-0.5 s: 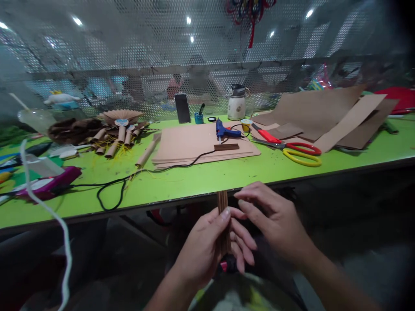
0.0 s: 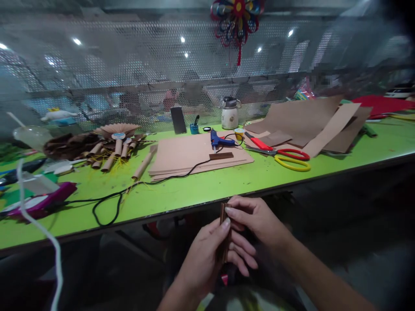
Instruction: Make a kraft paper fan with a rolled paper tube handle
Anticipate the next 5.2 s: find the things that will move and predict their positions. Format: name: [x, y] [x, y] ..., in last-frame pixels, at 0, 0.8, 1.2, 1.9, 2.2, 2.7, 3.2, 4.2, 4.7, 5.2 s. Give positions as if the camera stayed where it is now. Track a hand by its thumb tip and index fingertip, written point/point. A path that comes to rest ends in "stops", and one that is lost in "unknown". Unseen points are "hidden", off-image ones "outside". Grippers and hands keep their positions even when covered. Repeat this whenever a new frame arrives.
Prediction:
pleated brown kraft paper: [224, 231] [220, 223] [222, 213] [227, 221] [227, 216] [229, 224] [231, 233] [225, 213] [216, 209] [205, 196]
left hand: [230, 220]/[243, 231] [212, 207]/[216, 213] [216, 202]/[216, 212] [214, 202]/[210, 221] [212, 195]/[206, 217] [217, 198]/[214, 216] [223, 202]/[222, 215] [219, 207]/[219, 202] [209, 202]/[210, 208] [199, 193]/[198, 198]
right hand: [229, 210]/[228, 219] [243, 220]/[247, 233] [224, 219]/[218, 207] [231, 221]/[228, 218] [224, 232]/[221, 236] [236, 228]/[228, 232] [244, 220]/[232, 213] [272, 168]/[268, 176] [291, 157]/[278, 149] unknown

